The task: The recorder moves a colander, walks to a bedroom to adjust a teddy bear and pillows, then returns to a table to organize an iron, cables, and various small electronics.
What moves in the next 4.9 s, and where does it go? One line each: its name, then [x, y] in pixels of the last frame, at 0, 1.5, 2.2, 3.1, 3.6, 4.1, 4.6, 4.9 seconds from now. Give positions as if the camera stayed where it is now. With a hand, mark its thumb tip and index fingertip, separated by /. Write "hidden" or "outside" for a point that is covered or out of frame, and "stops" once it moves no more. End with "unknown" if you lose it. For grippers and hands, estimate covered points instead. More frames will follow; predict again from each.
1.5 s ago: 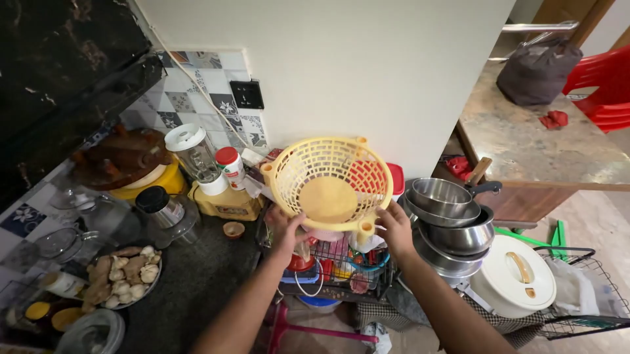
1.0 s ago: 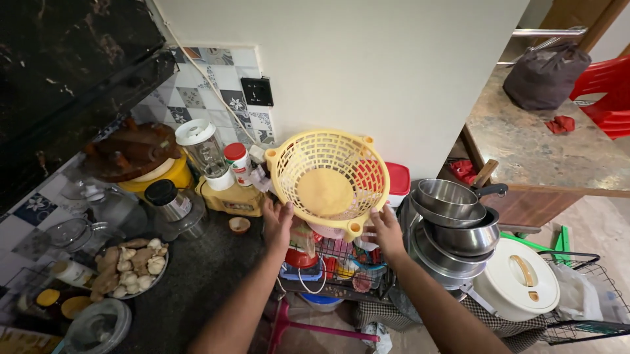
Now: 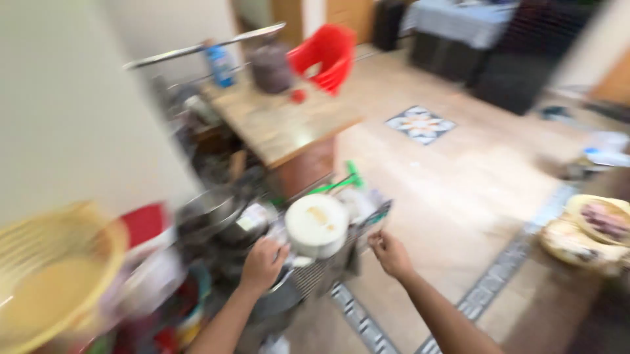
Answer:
left hand: [287, 250]/[281, 254] [455, 108]/[451, 102] [419, 66]/[412, 59] [368, 26]/[362, 23] [335, 17]/[328, 14] [305, 9]/[300, 7] [280, 3]/[274, 3] [264, 3]/[257, 2]
right hand: [371, 241]/[373, 240] [503, 122]/[508, 120] [454, 62]/[455, 58] [388, 19]/[388, 17] [352, 16]/[350, 14] [322, 5]/[321, 4] outside [278, 1]/outside

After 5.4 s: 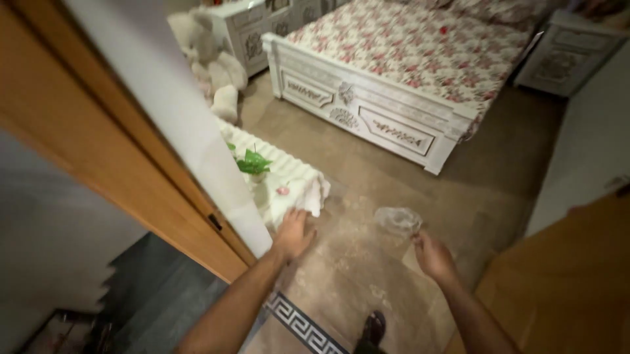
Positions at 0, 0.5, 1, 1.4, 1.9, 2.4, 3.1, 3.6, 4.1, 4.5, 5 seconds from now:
large cream teddy bear: [210, 61] [210, 61] [210, 61] [210, 61] [210, 61] [210, 61] [210, 61] [205, 62] [207, 74] [209, 73] [195, 47]
left hand: [315, 232]/[309, 214] [323, 161]/[315, 150] [308, 100]/[300, 91] [290, 71]/[282, 64] [264, 44]/[255, 39] [227, 26]/[218, 23] [205, 15]/[198, 14] [181, 22]/[175, 21] [185, 32]/[177, 35] [177, 33]/[178, 35] outside
right hand: [416, 239]/[415, 236] [389, 151]/[392, 150] [363, 100]/[367, 101] [335, 64]/[338, 62] [297, 29]/[296, 24] [262, 17]/[262, 13] [229, 5]/[230, 3] [202, 12]/[202, 3] [200, 28]/[204, 21] [201, 19]/[204, 21] outside

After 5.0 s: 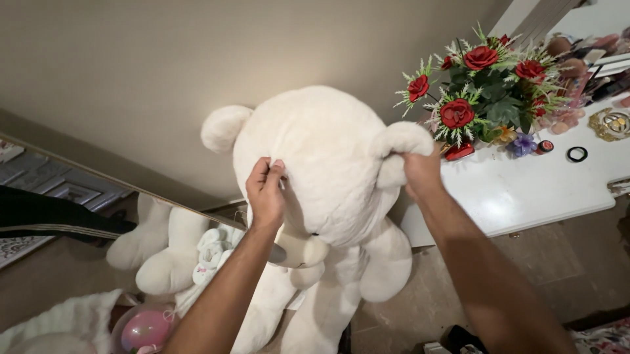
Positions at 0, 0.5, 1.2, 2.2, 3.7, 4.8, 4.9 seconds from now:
large cream teddy bear: [320, 202] [325, 222] [323, 221] [326, 216] hidden hidden hidden
left hand: [279, 163]/[281, 173] [317, 222]/[313, 210] [302, 217]/[301, 229] [327, 229]/[313, 218] outside outside outside
right hand: [395, 146]/[394, 135] [381, 210]/[401, 178] [354, 243]/[382, 200] [369, 253]/[375, 218] outside outside outside

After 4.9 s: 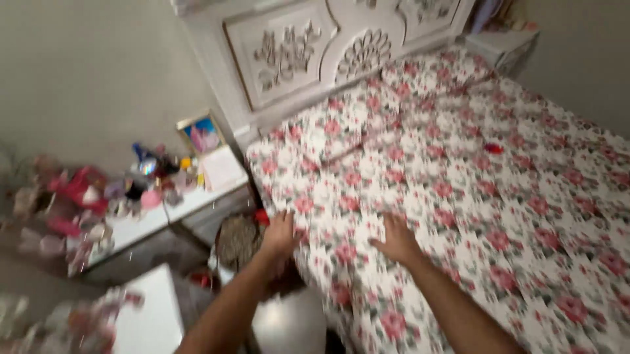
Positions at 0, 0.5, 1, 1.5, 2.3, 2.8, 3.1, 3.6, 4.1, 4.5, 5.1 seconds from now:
rose-print pillow: [345, 123] [345, 123] [342, 130] [342, 129] [319, 125] [318, 119] [312, 116] stops
left hand: [302, 233]/[289, 211] [298, 168]/[290, 156] [302, 151]/[294, 155] [317, 136]/[313, 137] [290, 137]/[287, 135] [305, 138]/[290, 119] [335, 143]/[330, 125] [409, 203]/[416, 182] [534, 350]/[563, 331] outside outside
right hand: [370, 241]/[386, 212] [351, 178]/[367, 156] [331, 160]/[346, 146] [328, 147]/[343, 145] [319, 129]/[333, 127] [318, 137]/[328, 130] [363, 169]/[378, 160] [453, 263]/[492, 265] outside outside unknown

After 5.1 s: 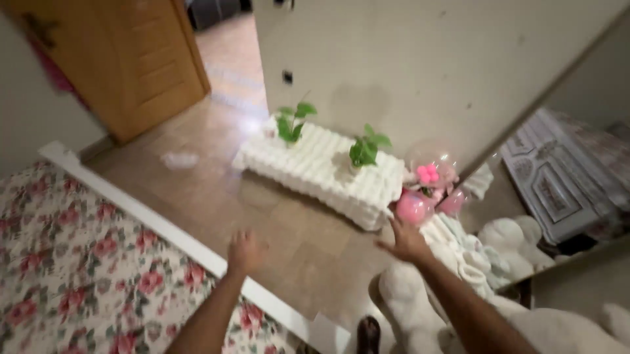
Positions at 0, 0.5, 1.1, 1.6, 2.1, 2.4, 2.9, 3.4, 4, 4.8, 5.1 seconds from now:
left hand: [267, 246]/[251, 231] [276, 205]/[256, 197] [213, 201]/[193, 200] [156, 165]/[137, 165] [92, 145]/[71, 150] [50, 141]/[26, 148] outside outside outside outside outside
right hand: [377, 240]/[391, 211] [360, 175]/[361, 151] [288, 142]/[284, 121] [220, 125]/[214, 109] [142, 97]/[131, 86] [93, 92]/[80, 81] [20, 92]/[1, 86] outside outside outside outside

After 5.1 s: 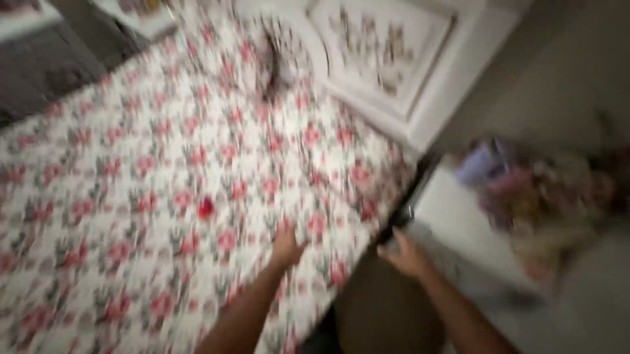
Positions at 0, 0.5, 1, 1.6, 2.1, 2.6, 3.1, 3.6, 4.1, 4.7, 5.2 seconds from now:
rose-print pillow: [340, 148] [340, 148] [336, 142] [318, 114] [333, 110] [331, 117] [323, 114] stops
lavender tumbler with handle: [479, 164] [479, 164] [479, 164] [479, 164] [479, 164] [479, 164] [479, 164] [471, 164] [466, 169] [464, 168] [457, 166]
left hand: [308, 241]/[292, 218] [313, 174]/[301, 169] [335, 161]/[320, 161] [324, 135]/[303, 146] [346, 121]/[335, 123] [379, 152]/[369, 147] [442, 169]/[433, 169] [474, 152]/[464, 144] [468, 160]/[466, 151] [460, 160]/[447, 159] [446, 217]/[460, 213]
right hand: [382, 251]/[396, 228] [380, 174]/[386, 155] [371, 156]/[382, 141] [357, 125]/[358, 105] [382, 124]/[383, 108] [411, 174]/[419, 156] [467, 213]/[489, 209] [487, 170]/[496, 167] [486, 165]/[485, 164] [488, 171]/[492, 172] [463, 242]/[477, 233]

